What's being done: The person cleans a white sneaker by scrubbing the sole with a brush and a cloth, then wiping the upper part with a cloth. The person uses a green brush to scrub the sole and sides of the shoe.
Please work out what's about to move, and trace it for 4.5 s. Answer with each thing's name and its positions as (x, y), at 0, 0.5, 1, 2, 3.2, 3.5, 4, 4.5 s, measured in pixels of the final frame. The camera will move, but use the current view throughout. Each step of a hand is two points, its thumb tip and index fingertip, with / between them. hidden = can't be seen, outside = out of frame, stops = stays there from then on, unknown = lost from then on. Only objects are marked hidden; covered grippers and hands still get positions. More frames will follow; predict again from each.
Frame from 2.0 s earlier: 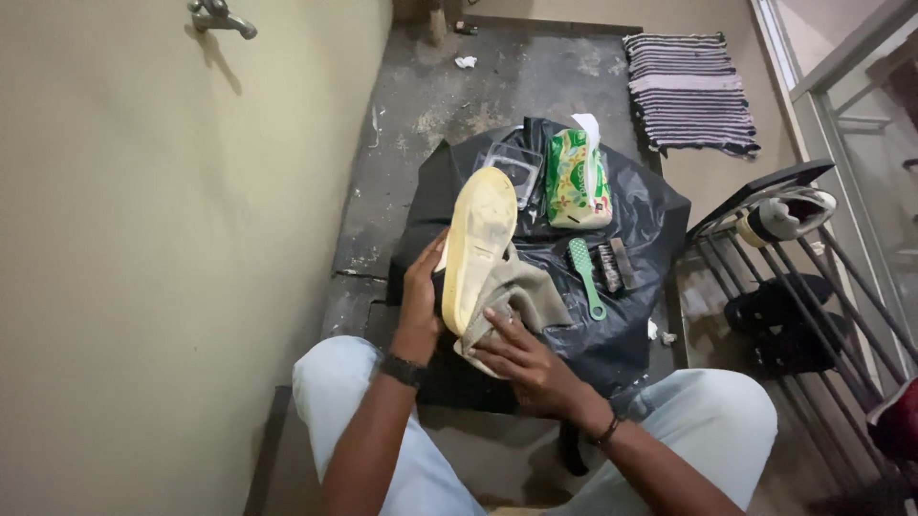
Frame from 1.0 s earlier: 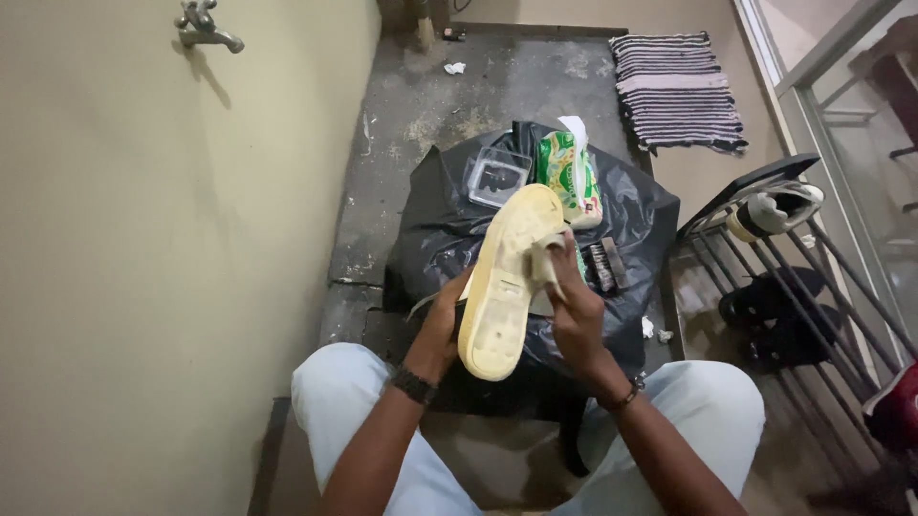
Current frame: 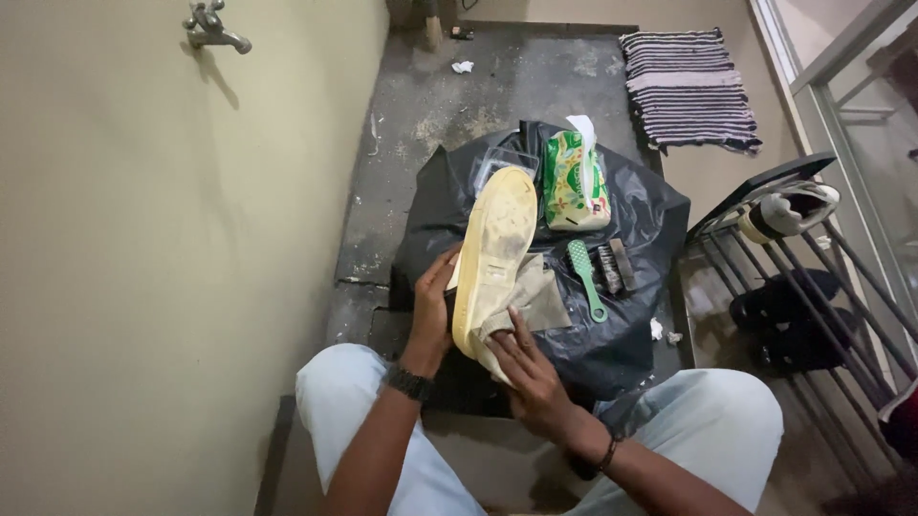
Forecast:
white and black sneaker with cream sole: (492, 258) (505, 272) (499, 276) (510, 289) (533, 291) (521, 275) (507, 263) (477, 238)
grey-beige cloth: (528, 304) (534, 297) (530, 298) (548, 297) (592, 283) (564, 293) (540, 296) (521, 304)
left hand: (455, 261)/(468, 245) (472, 269)/(485, 254) (469, 272)/(476, 251) (506, 297)/(515, 271) (489, 290)/(498, 274) (475, 280)/(481, 262) (470, 271)/(473, 251) (439, 250)/(438, 229)
right hand: (506, 370)/(490, 345) (506, 357)/(493, 327) (504, 352)/(487, 336) (553, 293)/(551, 269) (598, 270)/(596, 257) (558, 288)/(557, 283) (521, 298)/(523, 307) (502, 310)/(507, 322)

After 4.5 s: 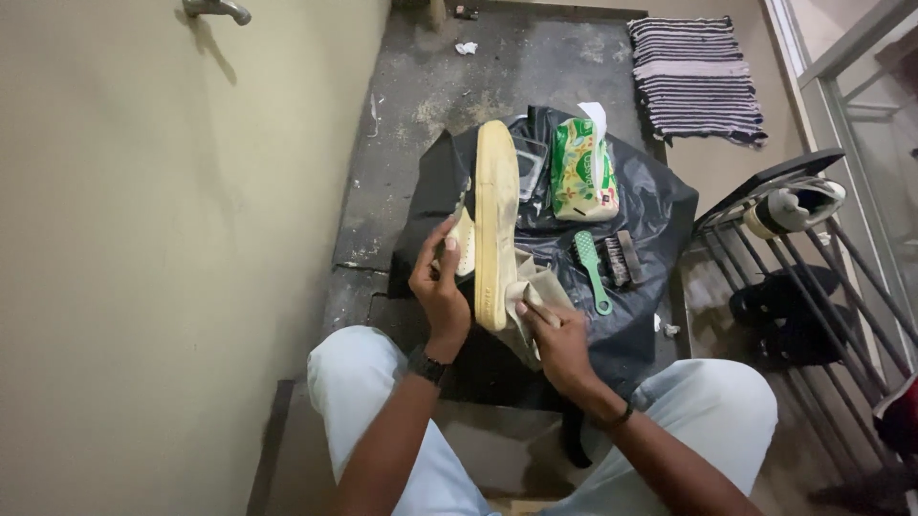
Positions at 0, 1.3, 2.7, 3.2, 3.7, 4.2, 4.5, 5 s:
white and black sneaker with cream sole: (489, 229) (535, 259) (519, 255) (515, 255) (534, 286) (497, 259) (484, 250) (488, 255)
grey-beige cloth: (531, 298) (554, 296) (521, 330) (530, 328) (570, 299) (547, 307) (576, 257) (531, 270)
left hand: (450, 241)/(449, 219) (496, 255)/(504, 238) (486, 257)/(494, 240) (490, 261)/(497, 243) (511, 289)/(523, 274) (456, 257)/(465, 243) (441, 252)/(448, 237) (453, 257)/(458, 242)
right hand: (511, 304)/(516, 315) (552, 286)/(563, 260) (524, 331)/(513, 327) (519, 332)/(507, 327) (597, 251)/(589, 225) (584, 250)/(586, 221) (625, 229)/(642, 203) (545, 285)/(543, 272)

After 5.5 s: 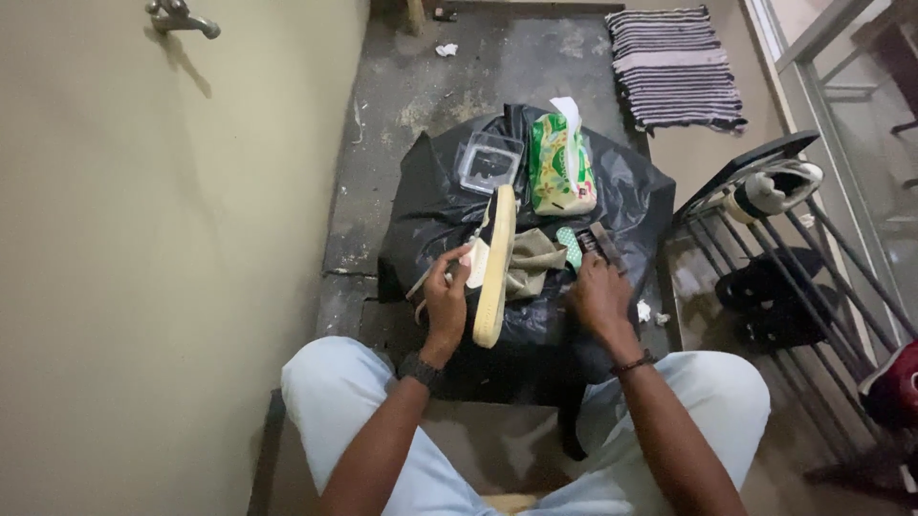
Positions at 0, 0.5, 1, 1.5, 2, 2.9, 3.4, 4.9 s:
green scrub brush: (571, 249) (555, 216) (442, 150) (446, 141) (496, 165) (446, 366) (412, 352) (472, 312)
left hand: (468, 259)/(468, 246) (477, 265)/(458, 252) (466, 258)/(442, 250) (473, 271)/(445, 280) (478, 284)/(478, 322) (472, 279)/(478, 281) (476, 273)/(477, 274) (474, 274)/(470, 279)
right hand: (575, 285)/(589, 267) (595, 248)/(599, 236) (524, 171)/(513, 131) (539, 160)/(532, 116) (554, 165)/(557, 154) (557, 311)/(549, 298) (547, 307)/(544, 303) (559, 287)/(557, 278)

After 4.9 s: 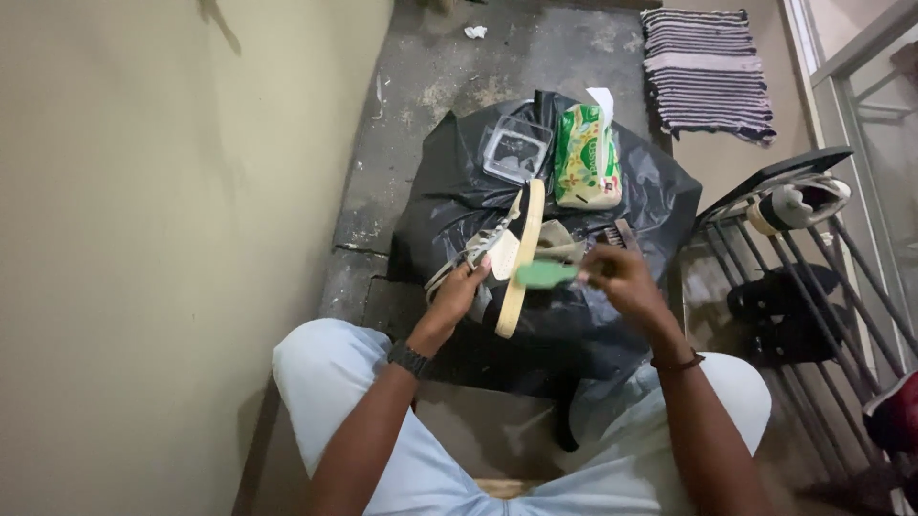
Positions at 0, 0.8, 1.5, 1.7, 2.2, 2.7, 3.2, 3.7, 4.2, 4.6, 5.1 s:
green scrub brush: (551, 274) (571, 230) (557, 232) (544, 264) (556, 230) (537, 308) (539, 280) (548, 258) (536, 280) (539, 285) (561, 225)
right hand: (578, 279)/(578, 269) (592, 252)/(595, 232) (580, 245)/(585, 233) (562, 265)/(570, 253) (586, 244)/(584, 236) (565, 300)/(560, 295) (569, 275)/(566, 276) (571, 268)/(575, 264) (557, 278)/(559, 272) (592, 282)/(561, 272) (583, 241)/(587, 232)

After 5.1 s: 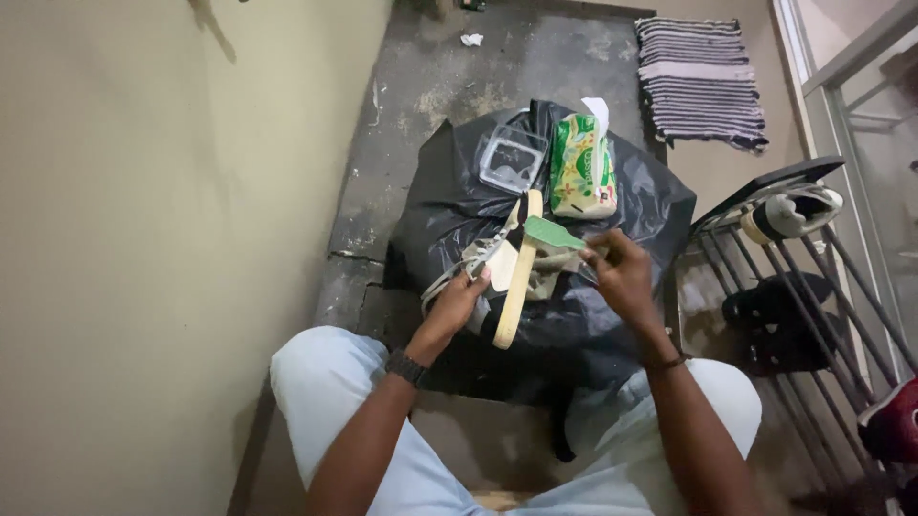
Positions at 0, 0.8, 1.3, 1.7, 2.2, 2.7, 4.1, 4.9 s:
green scrub brush: (556, 236) (536, 299) (536, 287) (527, 304) (528, 301) (519, 331) (535, 283) (541, 269)
right hand: (579, 253)/(583, 244) (562, 297)/(563, 294) (566, 288)/(566, 271) (561, 299)/(557, 297) (566, 296)/(563, 298) (574, 326)/(549, 321) (562, 292)/(559, 283) (561, 278)/(561, 268)

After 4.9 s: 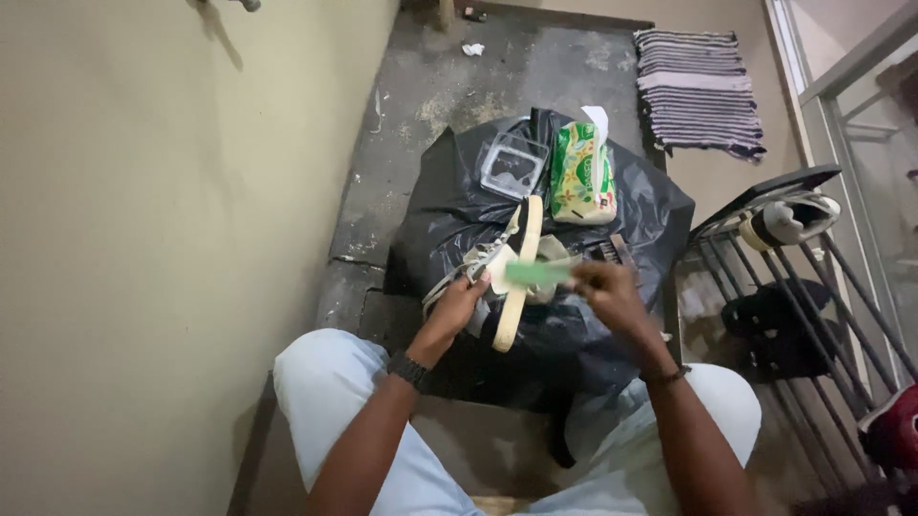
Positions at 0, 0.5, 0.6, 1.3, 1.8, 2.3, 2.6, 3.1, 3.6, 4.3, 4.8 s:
green scrub brush: (541, 274) (543, 280) (528, 322) (545, 285) (533, 308) (556, 255) (548, 274) (543, 273) (527, 290) (543, 281) (554, 260)
right hand: (561, 284)/(561, 273) (564, 289)/(565, 286) (557, 323)/(551, 316) (572, 290)/(568, 290) (566, 316)/(554, 303) (577, 273)/(576, 267) (565, 285)/(568, 276) (564, 284)/(565, 276) (552, 303)/(551, 302) (573, 289)/(566, 282) (570, 279)/(572, 267)

